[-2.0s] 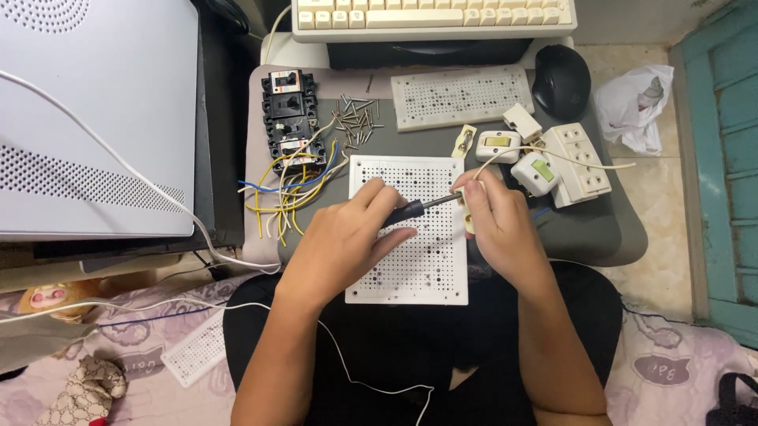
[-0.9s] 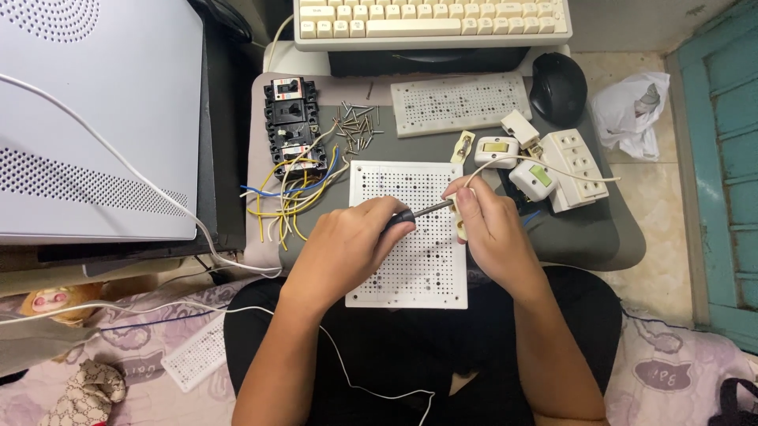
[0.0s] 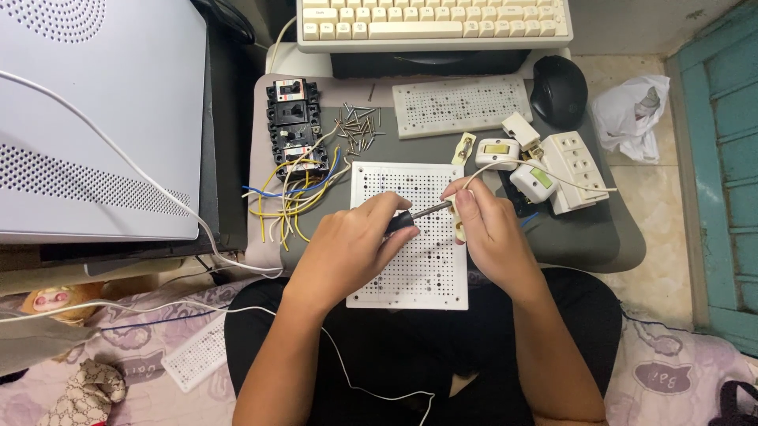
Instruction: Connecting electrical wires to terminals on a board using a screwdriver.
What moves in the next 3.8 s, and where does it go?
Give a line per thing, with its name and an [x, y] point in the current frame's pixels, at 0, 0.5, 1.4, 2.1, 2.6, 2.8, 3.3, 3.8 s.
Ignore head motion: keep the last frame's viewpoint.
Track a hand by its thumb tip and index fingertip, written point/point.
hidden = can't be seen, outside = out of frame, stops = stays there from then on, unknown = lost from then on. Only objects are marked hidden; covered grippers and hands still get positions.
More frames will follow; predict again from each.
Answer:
black-handled screwdriver: [411, 218] [413, 227] [376, 167] [378, 155] stops
cream fuse holder with brass terminals: [458, 222] [463, 230] [450, 216] [473, 218] [489, 220] [494, 222] [454, 227] [456, 225]
white wire piece: [537, 167] [524, 159] [405, 223] [310, 163] [302, 165] stops
blue wire piece: [528, 221] [537, 206] [514, 205] [546, 207] hidden hidden hidden hidden
left hand: [407, 226]/[401, 209] [404, 237]/[403, 218] [371, 185]/[387, 205] [286, 187]/[279, 197] [425, 251]/[429, 237] [428, 246]/[429, 245] [425, 218]/[417, 224] [407, 203]/[411, 191]
right hand: [462, 190]/[440, 201] [466, 201]/[442, 214] [423, 229]/[416, 239] [474, 194]/[462, 208] [495, 188]/[465, 191] [499, 190]/[468, 195] [435, 224]/[423, 220] [436, 210]/[429, 216]

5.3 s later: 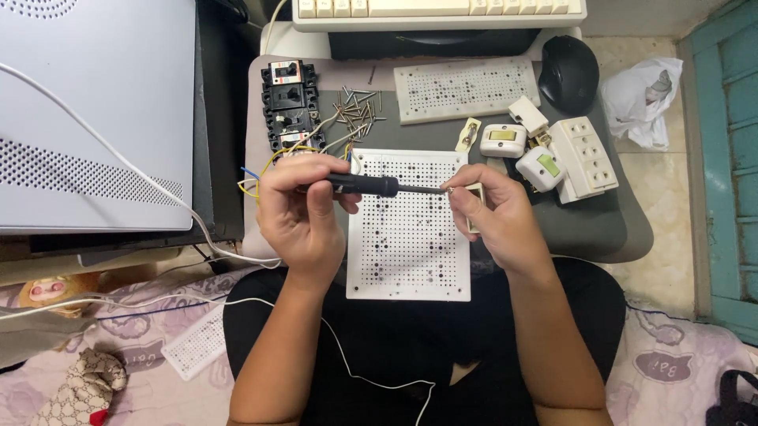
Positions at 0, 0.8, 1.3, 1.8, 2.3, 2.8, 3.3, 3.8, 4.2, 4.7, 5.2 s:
black-handled screwdriver: [385, 186] hidden hidden hidden [352, 249] [384, 234] [382, 239] [399, 202] [408, 197] [409, 203] [405, 209]
cream fuse holder with brass terminals: [475, 205] [455, 220] [445, 225] [438, 233] [429, 232] [417, 236] [416, 237] [439, 208] [448, 201] [459, 210] [453, 218]
left hand: [317, 182]/[320, 171] [426, 213]/[428, 208] [423, 208]/[414, 207] [426, 212]/[414, 215] [301, 226]/[317, 217] [365, 246]/[372, 241] [385, 255]/[392, 258] [396, 205]/[393, 207] [400, 201]/[400, 197] [395, 221]/[408, 206] [391, 232]/[405, 215]
right hand: [454, 189]/[447, 188] [436, 207]/[425, 211] [451, 190]/[413, 203] [446, 195]/[409, 207] [438, 196]/[403, 209] [429, 200]/[393, 215] [429, 203]/[392, 216] [450, 193]/[419, 182] [462, 184]/[433, 173] [463, 189]/[434, 190] [457, 195]/[427, 198]

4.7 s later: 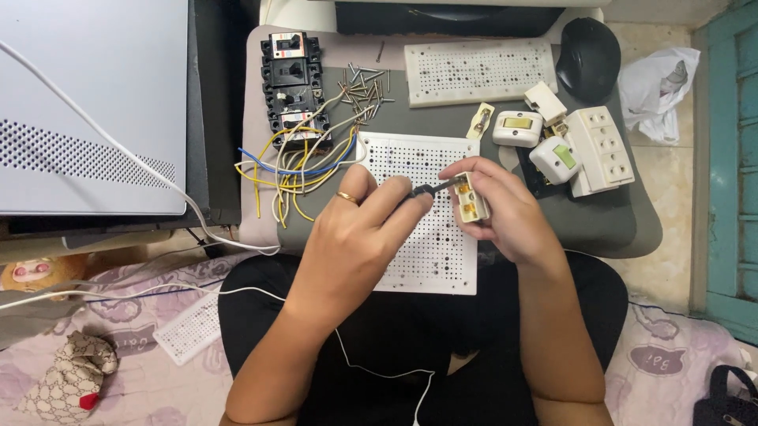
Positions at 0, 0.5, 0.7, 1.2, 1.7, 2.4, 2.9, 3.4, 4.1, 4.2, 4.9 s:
black-handled screwdriver: [424, 192] [420, 198] [423, 195] [371, 144] [415, 150] [405, 152] [405, 183] [404, 188] [405, 169] [406, 163] [382, 153]
cream fuse holder with brass terminals: [469, 198] [463, 207] [465, 203] [491, 181] [491, 192] [452, 215] [474, 202] [465, 206] [455, 202] stops
blue wire piece: hidden hidden hidden [569, 195] hidden hidden hidden hidden [544, 206] [554, 207] [559, 202]
left hand: [407, 210]/[423, 194] [402, 221]/[419, 204] [400, 214]/[418, 195] [373, 184]/[400, 171] [420, 186]/[416, 188] [425, 198]/[436, 181] [392, 195]/[399, 168] [397, 202]/[401, 171] [424, 177]/[436, 183] [421, 174]/[441, 182] [404, 170]/[428, 153]
right hand: [475, 176]/[444, 175] [468, 182]/[436, 185] [466, 183]/[438, 177] [500, 164]/[475, 158] [499, 164]/[470, 161] [453, 192]/[430, 195] [473, 179]/[456, 178] [469, 177]/[448, 176] [458, 181]/[439, 175] [447, 187]/[432, 177] [426, 198]/[427, 187]

